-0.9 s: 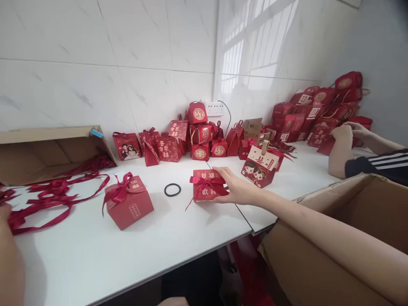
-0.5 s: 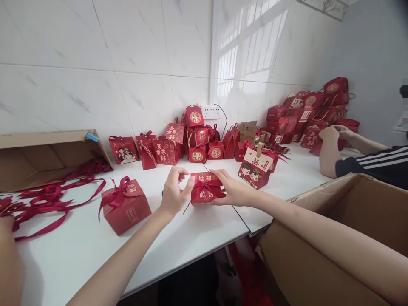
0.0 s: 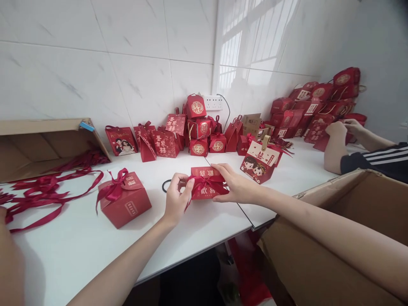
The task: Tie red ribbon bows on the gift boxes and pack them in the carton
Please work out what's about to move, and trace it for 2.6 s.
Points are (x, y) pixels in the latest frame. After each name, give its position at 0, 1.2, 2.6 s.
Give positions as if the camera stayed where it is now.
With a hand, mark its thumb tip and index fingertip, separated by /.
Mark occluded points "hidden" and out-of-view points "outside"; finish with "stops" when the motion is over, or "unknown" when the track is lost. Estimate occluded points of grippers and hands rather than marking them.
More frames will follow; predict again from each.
red gift box with ribbon bow: (207, 183) (208, 186) (217, 172)
left hand: (192, 178)/(190, 182) (211, 205)/(210, 204) (179, 175)/(178, 185)
right hand: (214, 199)/(209, 165) (213, 197)/(209, 169) (230, 163)/(222, 166)

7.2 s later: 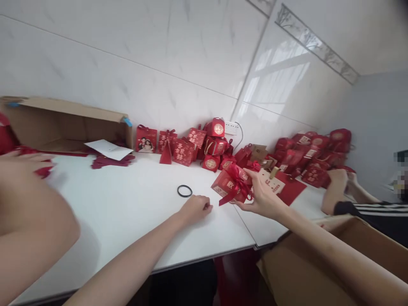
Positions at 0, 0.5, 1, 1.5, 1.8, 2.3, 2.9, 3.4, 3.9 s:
red gift box with ribbon bow: (232, 184) (236, 201) (236, 202) (235, 203) (234, 200) (231, 206) (226, 199) (224, 212) (230, 218)
left hand: (214, 205)/(211, 211) (229, 201)/(225, 202) (229, 215)/(229, 220) (226, 188)/(226, 186) (231, 195)/(233, 183) (236, 189)/(235, 185) (231, 143)/(231, 149) (217, 178)/(212, 178) (227, 208)/(223, 204)
right hand: (234, 202)/(239, 171) (242, 222)/(241, 186) (244, 220)/(242, 186) (245, 219)/(241, 186) (244, 217)/(243, 184) (244, 208)/(235, 213) (277, 156)/(274, 161) (251, 180)/(248, 186) (229, 202)/(225, 204)

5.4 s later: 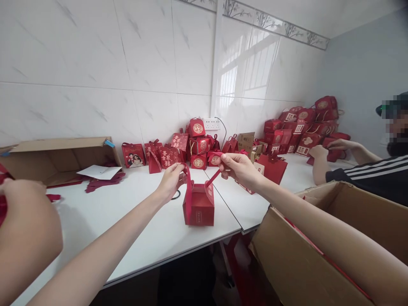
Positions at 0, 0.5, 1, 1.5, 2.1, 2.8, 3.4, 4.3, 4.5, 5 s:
red gift box with ribbon bow: (200, 207) (200, 214) (195, 217) (194, 219) (207, 220) (203, 221) (201, 222) (202, 222) (202, 221) (205, 219)
left hand: (188, 165)/(184, 169) (173, 164)/(167, 165) (169, 149)/(167, 151) (194, 144)/(191, 145) (214, 142)/(213, 144) (204, 132)/(210, 141) (210, 138)/(214, 149) (192, 144)/(199, 145) (173, 154)/(181, 157) (164, 191)/(167, 197)
right hand: (222, 154)/(218, 165) (224, 151)/(226, 162) (217, 148)/(217, 154) (209, 138)/(209, 144) (208, 145)/(214, 146) (207, 163)/(210, 147) (202, 162)/(207, 158) (211, 151)/(212, 144) (218, 163)/(218, 151) (256, 196)/(246, 194)

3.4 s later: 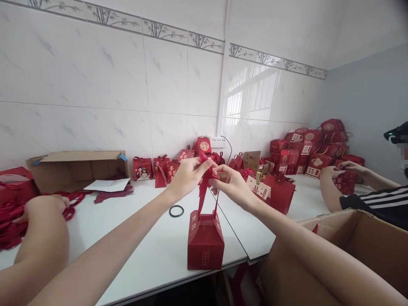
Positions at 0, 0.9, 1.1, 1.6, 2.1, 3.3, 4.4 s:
red gift box with ribbon bow: (205, 243) (206, 243) (206, 243) (209, 241) (208, 240) (208, 250) (207, 251)
left hand: (216, 159)/(219, 168) (200, 163)/(206, 164) (182, 171)/(188, 174) (170, 207)/(172, 214) (172, 217)/(171, 209) (190, 235)/(175, 244) (191, 226)/(192, 229)
right hand: (209, 180)/(213, 177) (217, 170)/(218, 163) (224, 182)/(224, 170) (263, 219)/(253, 216) (249, 226)/(244, 224) (223, 237)/(235, 236) (206, 223)/(201, 224)

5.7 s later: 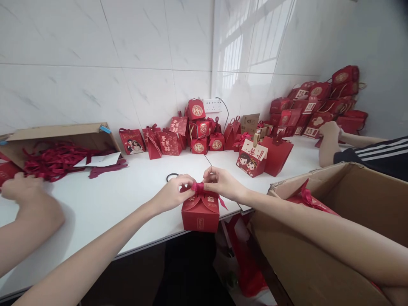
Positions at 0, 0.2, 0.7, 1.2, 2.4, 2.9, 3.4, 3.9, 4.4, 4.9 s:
red gift box with ribbon bow: (201, 210) (201, 211) (204, 212) (205, 212) (206, 210) (204, 208) (207, 209) stops
left hand: (197, 189)/(198, 193) (201, 192)/(203, 194) (201, 187)/(205, 195) (199, 184)/(204, 192) (198, 183)/(206, 182) (188, 183)/(193, 191) (195, 190)/(198, 193) (194, 191)/(193, 194) (199, 189)/(195, 196) (199, 188)/(193, 198)
right hand: (198, 188)/(205, 180) (200, 188)/(203, 182) (204, 185)/(204, 183) (207, 191)/(207, 190) (206, 185)/(207, 187) (212, 188)/(213, 188) (211, 192)/(214, 191) (215, 195)/(213, 199) (213, 189)/(234, 199) (213, 198)/(224, 201)

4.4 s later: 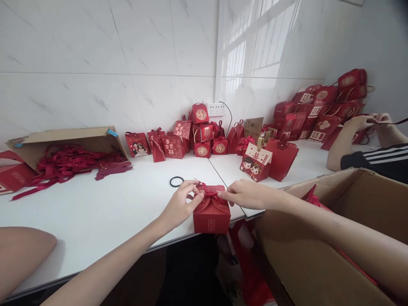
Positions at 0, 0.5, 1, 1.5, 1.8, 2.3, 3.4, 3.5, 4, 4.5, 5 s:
red gift box with ribbon bow: (212, 211) (211, 211) (210, 212) (210, 211) (214, 211) (203, 209) (200, 206) (200, 211) stops
left hand: (203, 192)/(199, 200) (202, 192)/(197, 202) (200, 191)/(195, 201) (202, 188)/(194, 184) (220, 219)/(209, 180) (188, 192)/(186, 182) (203, 214)/(207, 221) (200, 194)/(203, 198) (203, 193)/(202, 196) (203, 194)/(202, 197) (191, 186)/(186, 193)
right hand: (217, 193)/(238, 204) (217, 202)/(227, 206) (219, 207)/(232, 208) (222, 205)/(234, 203) (217, 189)/(214, 187) (212, 197)/(217, 199) (204, 218)/(198, 215) (205, 216)/(196, 215) (212, 201)/(228, 212) (214, 217)/(228, 220) (206, 187)/(215, 195)

